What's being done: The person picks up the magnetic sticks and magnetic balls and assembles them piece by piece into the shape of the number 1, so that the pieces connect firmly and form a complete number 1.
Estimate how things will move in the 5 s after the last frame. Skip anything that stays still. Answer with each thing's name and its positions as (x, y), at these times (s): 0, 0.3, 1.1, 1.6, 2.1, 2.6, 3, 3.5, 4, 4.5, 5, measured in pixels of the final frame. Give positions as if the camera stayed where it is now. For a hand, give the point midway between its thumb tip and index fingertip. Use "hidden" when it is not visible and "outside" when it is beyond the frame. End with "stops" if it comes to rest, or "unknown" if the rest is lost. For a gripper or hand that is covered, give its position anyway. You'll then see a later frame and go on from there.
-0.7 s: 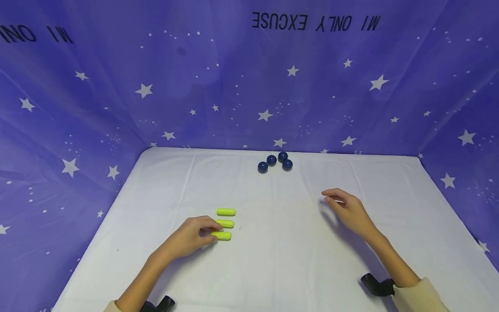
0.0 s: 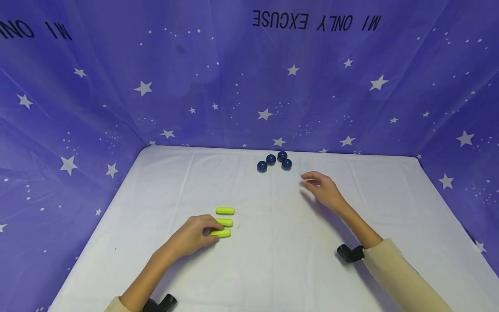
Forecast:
yellow-green magnetic stick: (221, 233) (221, 234) (220, 233) (220, 233) (225, 228) (234, 221) (252, 213) (265, 203) (274, 195) (277, 191) (280, 187)
left hand: (219, 236) (219, 236) (220, 235) (219, 235) (223, 231) (233, 223) (249, 216) (264, 204) (273, 196) (276, 192) (279, 188)
right hand: (303, 181) (297, 172) (288, 163) (289, 163) stops

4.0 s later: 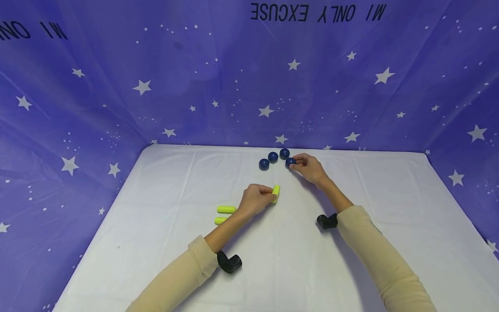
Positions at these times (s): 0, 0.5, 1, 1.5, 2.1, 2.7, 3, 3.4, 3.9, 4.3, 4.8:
yellow-green magnetic stick: (275, 194) (278, 189) (281, 185) (285, 183) (288, 180) (293, 180) (295, 178) (301, 176) stops
dark blue magnetic ball: (290, 162) (290, 163) (289, 165) (290, 165) (290, 167) (291, 167) (294, 165) (299, 164) stops
left hand: (274, 195) (278, 190) (281, 186) (284, 184) (288, 181) (293, 181) (293, 179) (277, 166) (262, 160) (264, 161) (265, 163)
right hand: (291, 163) (291, 163) (291, 165) (291, 165) (291, 166) (292, 166) (295, 165) (301, 163) stops

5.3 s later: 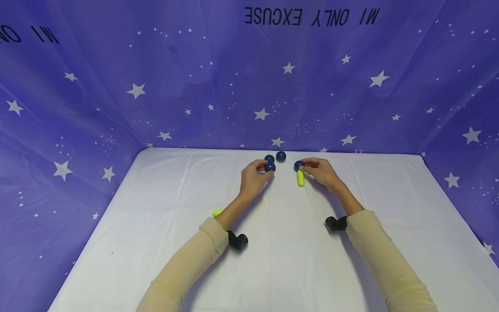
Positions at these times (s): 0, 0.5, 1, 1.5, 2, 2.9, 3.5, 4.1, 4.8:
dark blue magnetic ball: (270, 168) (289, 179) (298, 186) stops
left hand: (270, 167) (289, 180) (299, 188) (301, 189) (303, 189) (303, 188) (303, 188) (303, 188) (284, 178)
right hand: (301, 165) (301, 165) (301, 165) (300, 165) (300, 165) (300, 164) (305, 166) (303, 187) (303, 188)

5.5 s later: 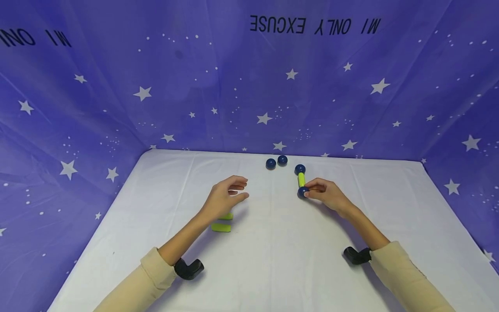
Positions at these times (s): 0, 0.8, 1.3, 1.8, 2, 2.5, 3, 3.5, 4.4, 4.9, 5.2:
yellow-green magnetic stick: (221, 228) (221, 228) (222, 226) (223, 227) (227, 227) (260, 222) (287, 214) (301, 208) (305, 206) stops
left hand: (247, 189) (221, 224) (222, 229) (223, 228) (228, 228) (261, 223) (287, 214) (302, 208) stops

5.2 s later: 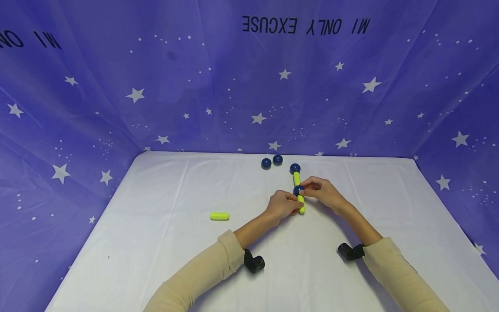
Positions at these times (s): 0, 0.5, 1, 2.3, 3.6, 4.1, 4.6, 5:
dark blue magnetic ball: (266, 163) (266, 163) (266, 163) (266, 162) (295, 205) (300, 217) stops
left hand: (301, 205) (301, 205) (283, 180) (266, 161) (295, 206) (301, 219) stops

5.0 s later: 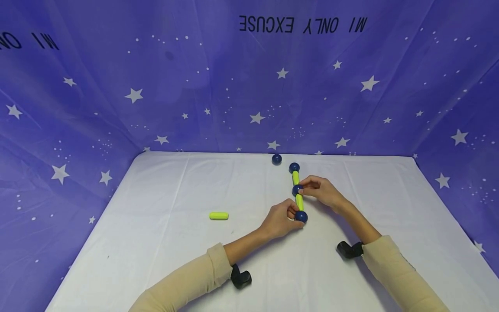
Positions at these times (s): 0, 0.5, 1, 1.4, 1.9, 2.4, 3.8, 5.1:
yellow-green magnetic stick: (218, 216) (218, 216) (218, 216) (218, 216) (219, 216) (219, 215) (282, 232) (308, 233)
left hand: (301, 220) (301, 220) (301, 219) (292, 214) (252, 204) (219, 214) (282, 233) (308, 236)

